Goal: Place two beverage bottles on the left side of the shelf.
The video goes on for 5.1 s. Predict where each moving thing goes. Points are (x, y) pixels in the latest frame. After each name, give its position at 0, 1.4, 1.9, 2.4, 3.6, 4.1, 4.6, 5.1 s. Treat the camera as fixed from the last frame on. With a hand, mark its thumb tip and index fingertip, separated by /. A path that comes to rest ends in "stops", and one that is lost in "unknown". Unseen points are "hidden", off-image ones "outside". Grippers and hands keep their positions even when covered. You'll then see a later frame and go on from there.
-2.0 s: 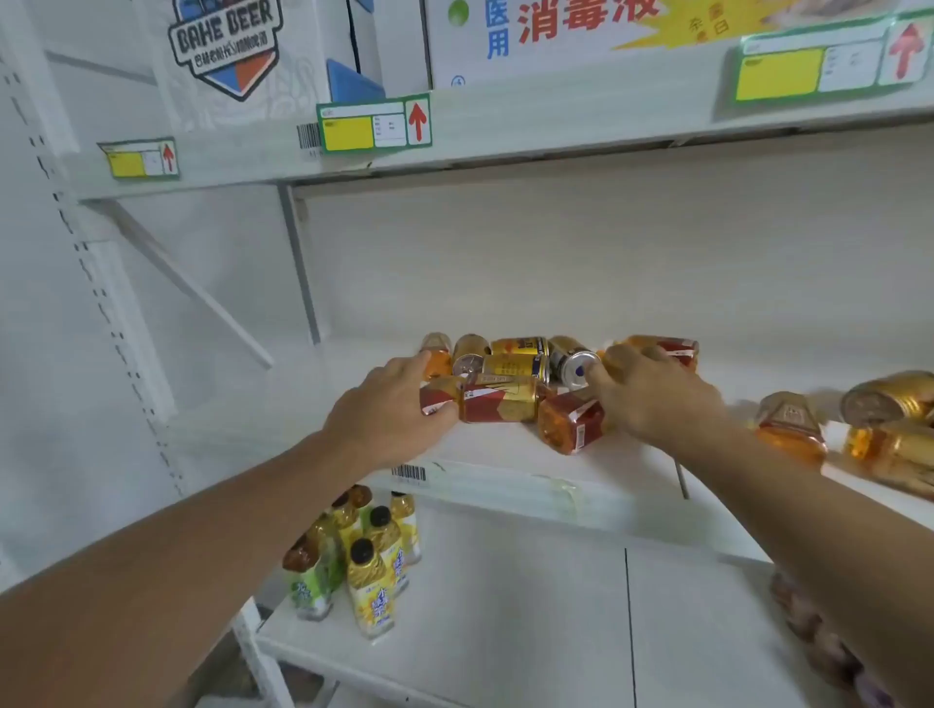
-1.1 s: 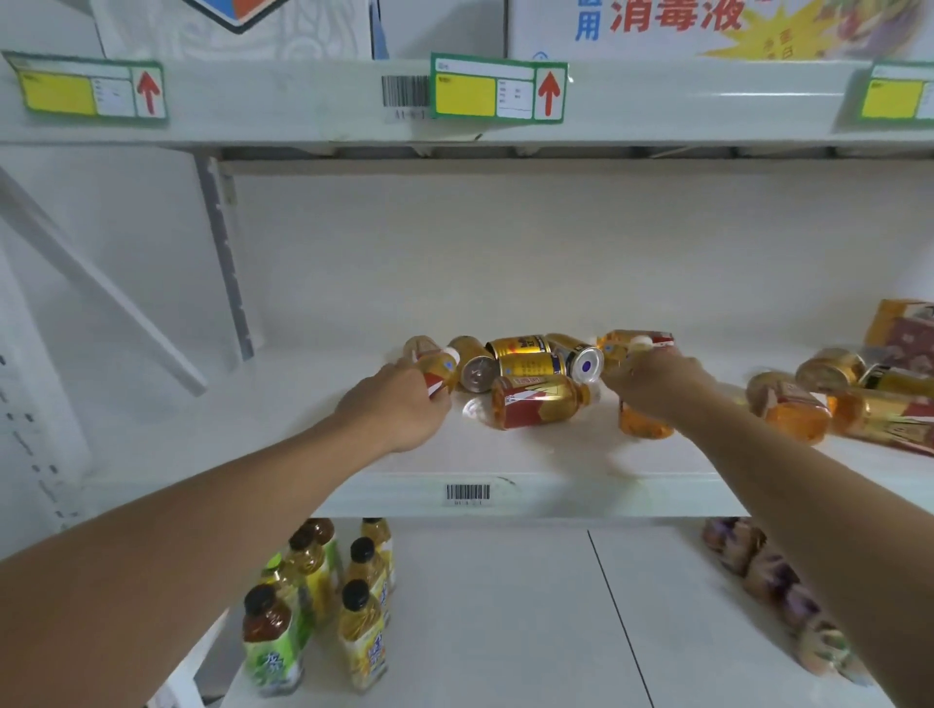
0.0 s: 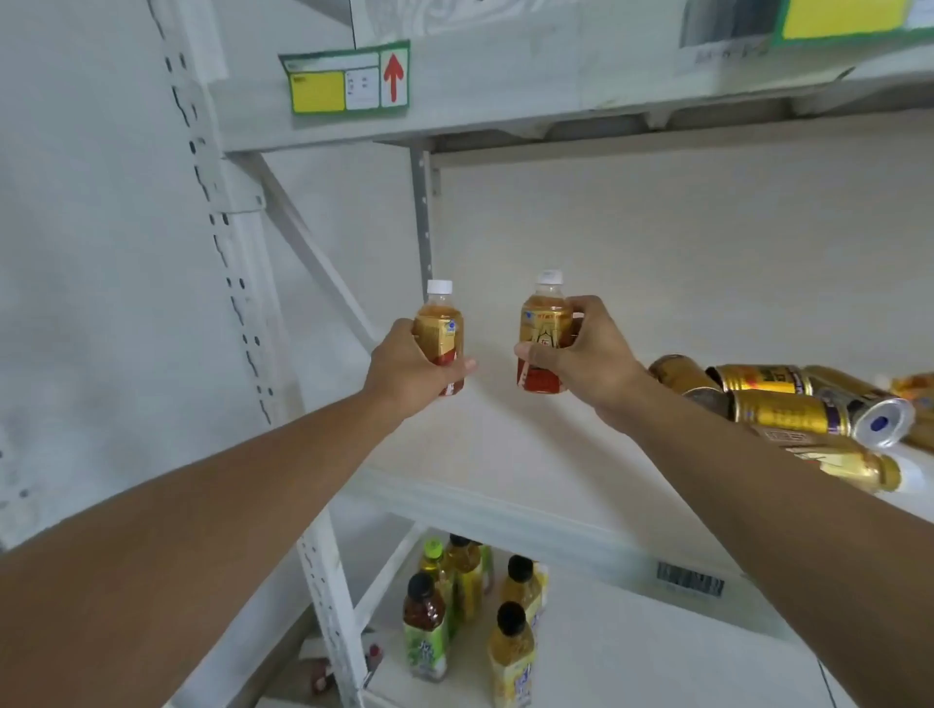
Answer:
amber tea bottle with red-gold label: (439, 337) (462, 331) (465, 323) stops
amber tea bottle with red-gold label: (546, 339) (494, 335) (502, 329) stops
amber tea bottle with red-gold label: (623, 378) (623, 378) (623, 378) (623, 378) (623, 378) (627, 391) (623, 400) (628, 332)
left hand: (476, 359)/(435, 336) (461, 350)/(470, 325) (467, 333)/(434, 300) (517, 347)/(487, 319) (664, 313)/(629, 289) (634, 340)/(603, 329) (635, 364)/(608, 357) (630, 319)/(588, 303)
right hand: (516, 346)/(558, 306) (474, 346)/(505, 316) (482, 343)/(527, 331) (583, 356)/(610, 340) outside outside outside outside

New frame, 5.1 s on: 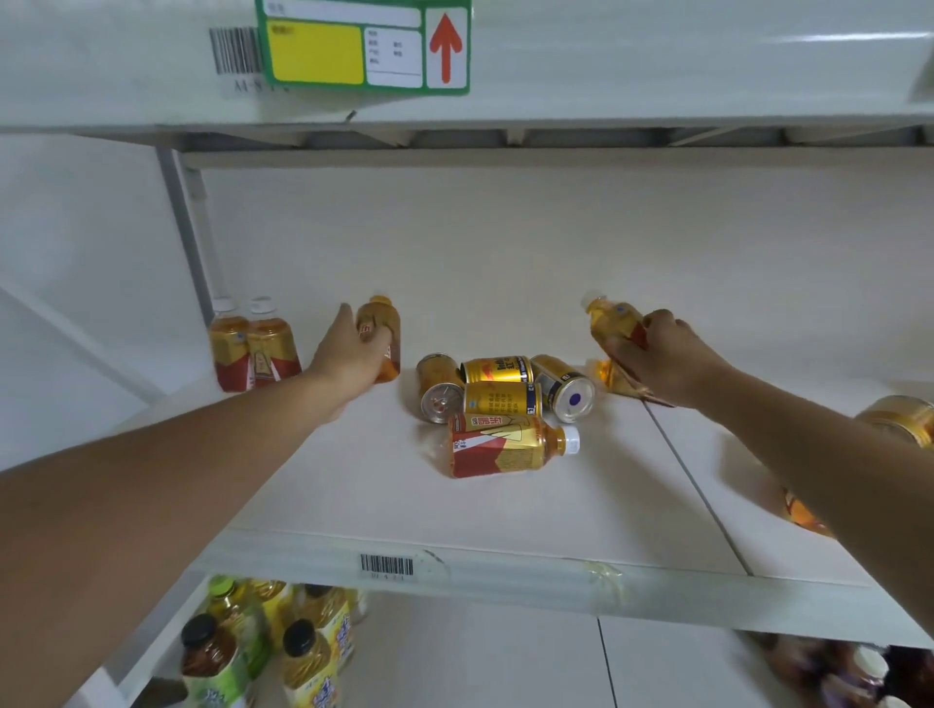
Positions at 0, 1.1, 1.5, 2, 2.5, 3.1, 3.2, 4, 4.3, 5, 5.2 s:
amber tea bottle with red-gold label: (379, 337) (194, 343) (129, 359) (185, 365) (204, 362) (208, 360) (206, 360) (198, 357) stops
amber tea bottle with red-gold label: (620, 330) (385, 318) (281, 338) (243, 360) stops
amber tea bottle with red-gold label: (504, 447) (504, 447) (504, 447) (504, 447) (504, 447) (504, 447) (504, 447) (504, 447) (504, 447) (504, 447) (527, 448)
left hand: (381, 325)/(352, 310) (223, 356)/(181, 305) (162, 372)/(126, 325) (209, 384)/(180, 344) (222, 385)/(201, 338) (225, 391)/(218, 345) (224, 395)/(218, 343) (200, 356)/(176, 308) (287, 327)/(257, 269) (545, 406)/(506, 344) (565, 443)/(539, 376)
right hand: (607, 337)/(641, 344) (375, 303)/(387, 315) (277, 330)/(296, 330) (241, 363)/(267, 354) (232, 372)/(268, 346) (230, 373)/(256, 345) (230, 374)/(257, 345) (261, 369)/(312, 335) (393, 357)/(424, 324) (641, 422)/(639, 391) (665, 430)/(646, 381)

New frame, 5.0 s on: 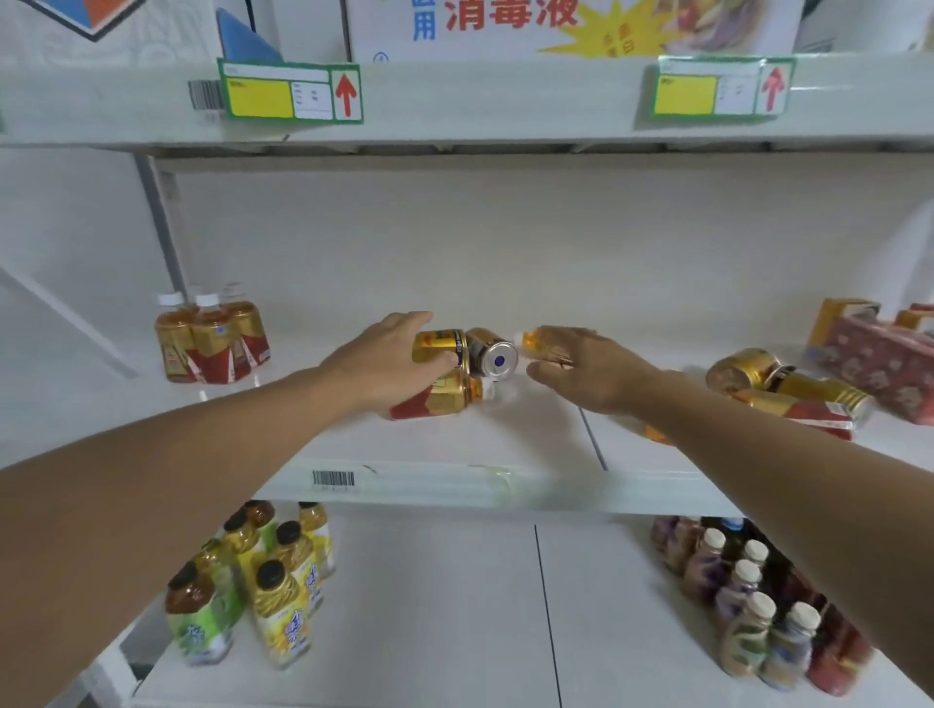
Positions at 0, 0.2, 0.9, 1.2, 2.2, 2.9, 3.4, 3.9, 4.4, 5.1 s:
amber tea bottle with red-gold label: (435, 397) (453, 395) (442, 391) (439, 393) (273, 324) (157, 342) (137, 357) (155, 351) stops
amber tea bottle with red-gold label: (550, 346) (550, 346) (551, 343) (542, 343) (367, 314) (275, 332) (226, 348) (202, 353) stops
left hand: (455, 352)/(431, 310) (472, 381)/(458, 335) (453, 405)/(443, 361) (450, 408)/(439, 360) (289, 313)/(266, 313) (169, 325)/(136, 328) (145, 345)/(121, 348) (156, 344)/(150, 344) (143, 378)/(163, 330) (156, 375)/(174, 337)
right hand: (531, 365)/(538, 345) (552, 371)/(544, 337) (559, 347)/(569, 329) (547, 351)/(563, 335) (349, 310)/(374, 307) (255, 331)/(283, 323) (204, 349)/(209, 344) (175, 358)/(205, 340) stops

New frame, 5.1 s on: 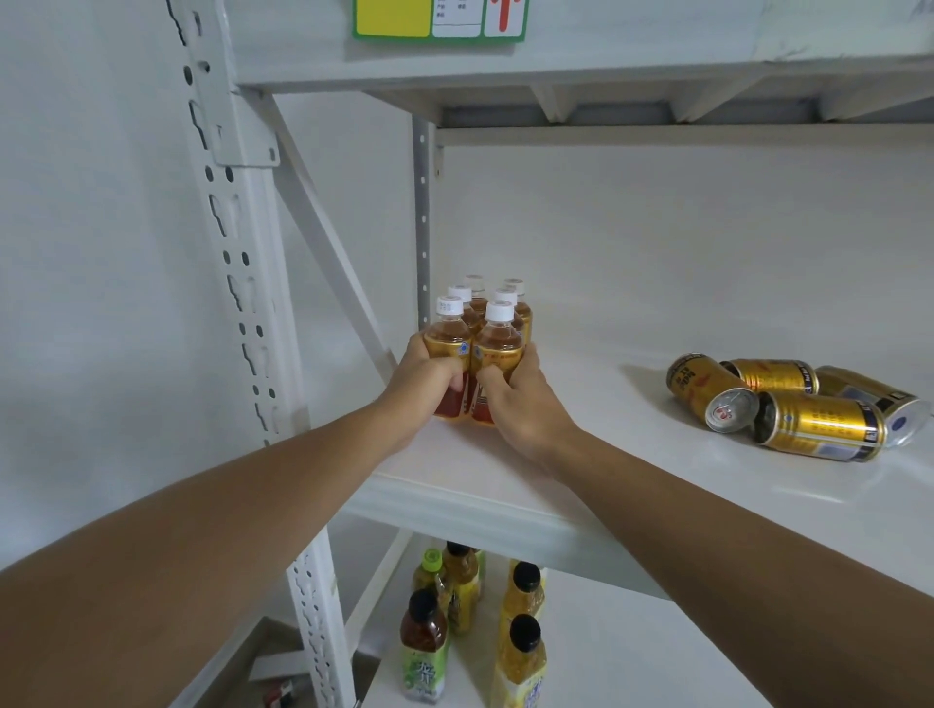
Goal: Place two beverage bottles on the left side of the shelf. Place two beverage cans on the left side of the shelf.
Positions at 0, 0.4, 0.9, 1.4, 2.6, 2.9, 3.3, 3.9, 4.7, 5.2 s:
gold drink can: (819, 426) (819, 426) (819, 426) (819, 426) (819, 426) (819, 426) (819, 423) (801, 424) (816, 438) (861, 459)
gold drink can: (873, 403) (873, 403) (873, 403) (873, 403) (873, 403) (873, 403) (873, 403) (869, 405) (870, 412) (889, 420)
left hand: (455, 388)/(454, 340) (452, 390)/(454, 343) (470, 334)/(421, 286) (732, 425)/(646, 376) outside/(923, 408) (894, 448)/(832, 353) (882, 460)/(814, 345) (866, 467)/(822, 400) (848, 476)/(848, 409) (926, 423)/(898, 437)
right hand: (487, 371)/(506, 347) (489, 373)/(505, 355) (511, 377)/(529, 351) (761, 446)/(730, 388) outside outside (911, 383)/(891, 357) (836, 391)/(878, 411) (846, 394)/(869, 409) (875, 407)/(885, 415)

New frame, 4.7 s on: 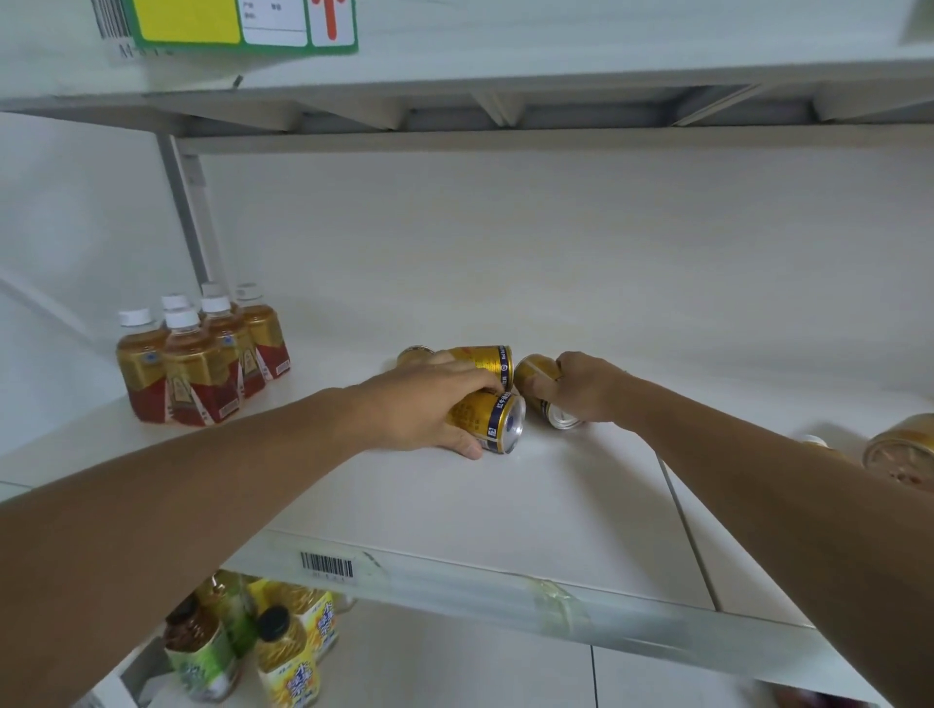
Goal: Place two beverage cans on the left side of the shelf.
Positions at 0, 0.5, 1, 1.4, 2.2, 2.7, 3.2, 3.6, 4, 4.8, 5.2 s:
gold drink can: (486, 418) (499, 434) (505, 416) (486, 338) (318, 331) (251, 346) (296, 347) (309, 347) stops
gold drink can: (546, 390) (555, 396) (555, 397) (554, 328) (437, 339) (326, 345) (348, 321) (353, 342) (351, 350) (349, 344) (352, 351)
left hand: (484, 449)/(503, 390) (523, 399)/(519, 412) (534, 417)/(469, 399) (509, 338)/(491, 353) (347, 355)/(301, 294) (279, 363)/(239, 312) (325, 364)/(285, 326) (333, 366)/(302, 333) (328, 367)/(300, 331) (310, 355)/(282, 322) (292, 331)/(284, 281)
right hand: (524, 375)/(556, 387) (536, 386)/(566, 392) (535, 393)/(572, 396) (536, 333)/(556, 327) (410, 351)/(443, 309) (290, 356)/(344, 312) (321, 327)/(367, 298) (336, 353)/(375, 321) (327, 364)/(374, 334) (329, 352)/(378, 313) (326, 330)/(347, 290)

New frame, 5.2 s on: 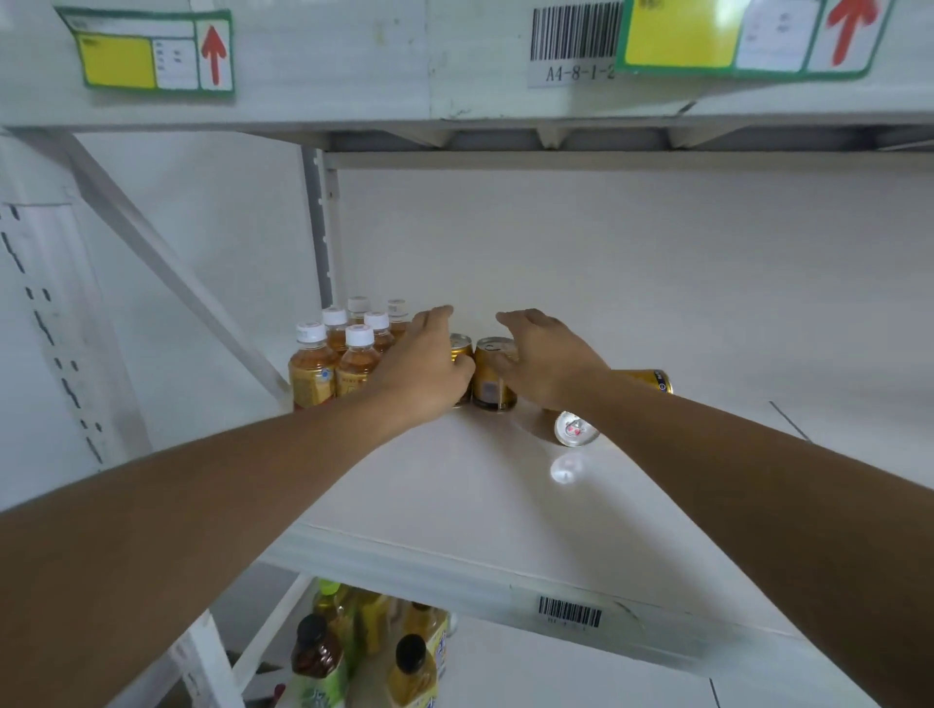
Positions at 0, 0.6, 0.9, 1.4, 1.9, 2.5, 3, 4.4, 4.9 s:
gold drink can: (572, 425) (572, 425) (572, 425) (572, 425) (572, 425) (583, 401) (594, 407) (612, 461) (582, 477)
gold drink can: (647, 382) (647, 382) (647, 382) (647, 382) (647, 382) (626, 392) (662, 399) (716, 430) (706, 441)
left hand: (462, 352)/(447, 300) (551, 435)/(511, 386) (687, 508)/(600, 442) (656, 464)/(583, 421) (646, 447)/(568, 363) (596, 433)/(564, 381) (607, 433)/(572, 385) (632, 417)/(613, 426) (614, 444)/(597, 461)
right hand: (494, 352)/(505, 311) (650, 432)/(640, 391) (738, 511)/(713, 440) (724, 475)/(715, 414) (693, 428)/(693, 371) (625, 420)/(616, 371) (663, 425)/(667, 389) (707, 453)/(743, 441) (689, 460)/(731, 447)

